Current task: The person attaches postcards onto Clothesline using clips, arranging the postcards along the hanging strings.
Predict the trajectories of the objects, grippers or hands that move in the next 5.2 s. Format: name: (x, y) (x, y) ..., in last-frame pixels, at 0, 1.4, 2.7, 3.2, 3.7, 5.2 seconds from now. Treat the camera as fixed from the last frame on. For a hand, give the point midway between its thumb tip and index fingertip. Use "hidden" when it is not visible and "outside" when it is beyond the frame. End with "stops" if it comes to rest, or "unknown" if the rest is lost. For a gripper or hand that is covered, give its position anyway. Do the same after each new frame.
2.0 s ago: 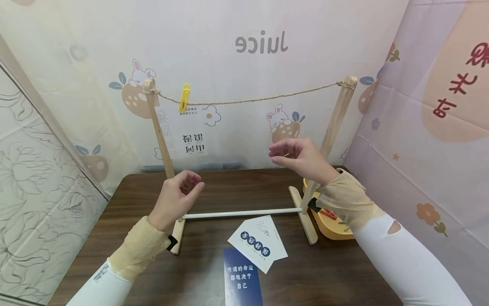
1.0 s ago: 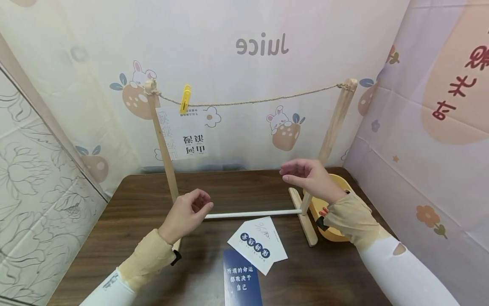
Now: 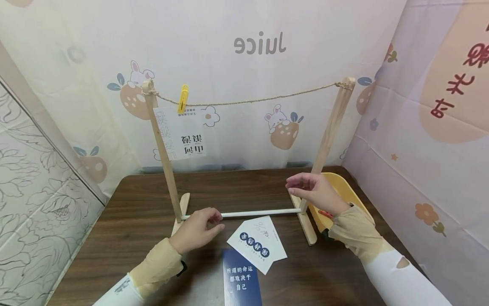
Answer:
dark blue postcard: (241, 279) (242, 277) (212, 258) stops
left hand: (230, 225) (242, 252) (216, 242) stops
right hand: (296, 188) (310, 200) (334, 198) (342, 199) (349, 205) (348, 212)

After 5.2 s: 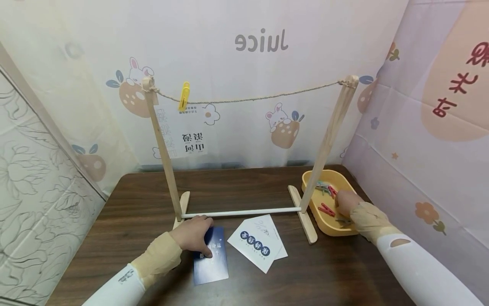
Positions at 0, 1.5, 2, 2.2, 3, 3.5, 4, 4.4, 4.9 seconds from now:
dark blue postcard: (210, 255) (205, 244) (210, 217) (210, 210) (207, 204) (206, 195) (208, 189) (207, 184) (205, 176)
yellow clothespin: hidden (340, 193) (340, 188) (340, 186) (343, 177) (345, 170) (344, 161) (344, 156) (336, 153)
left hand: (218, 244) (207, 228) (209, 206) (209, 200) (209, 194) (210, 188) (207, 181) (205, 176) (204, 167)
right hand: (348, 211) (351, 202) (350, 196) (350, 194) (352, 180) (353, 169) (351, 162) (350, 156) (343, 153)

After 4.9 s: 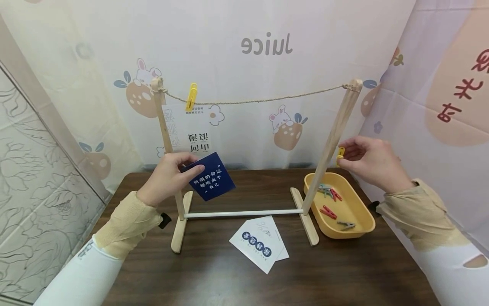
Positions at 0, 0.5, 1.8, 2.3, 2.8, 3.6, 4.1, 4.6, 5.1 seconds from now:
dark blue postcard: (209, 176) (209, 171) (212, 154) (215, 151) (218, 148) (217, 141) (218, 139) (218, 135) (219, 133)
yellow clothespin: (340, 156) (326, 153) (292, 132) (284, 123) (275, 115) (256, 104) (245, 102) (239, 97) (230, 95)
left hand: (209, 167) (210, 159) (215, 142) (217, 136) (221, 132) (222, 124) (223, 121) (223, 118) (223, 117)
right hand: (347, 156) (333, 152) (302, 132) (294, 122) (285, 115) (266, 105) (257, 102) (250, 95) (240, 89)

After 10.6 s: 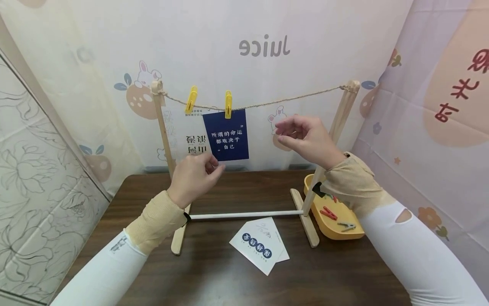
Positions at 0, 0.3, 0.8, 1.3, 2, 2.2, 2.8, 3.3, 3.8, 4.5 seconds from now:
left hand: (227, 168) (230, 177) (235, 187) (237, 195) (241, 209) (242, 212) (246, 223) (248, 233) (251, 239) (251, 241)
right hand: (285, 133) (290, 140) (295, 152) (300, 160) (305, 172) (306, 175) (311, 185) (317, 191) (326, 197) (331, 198)

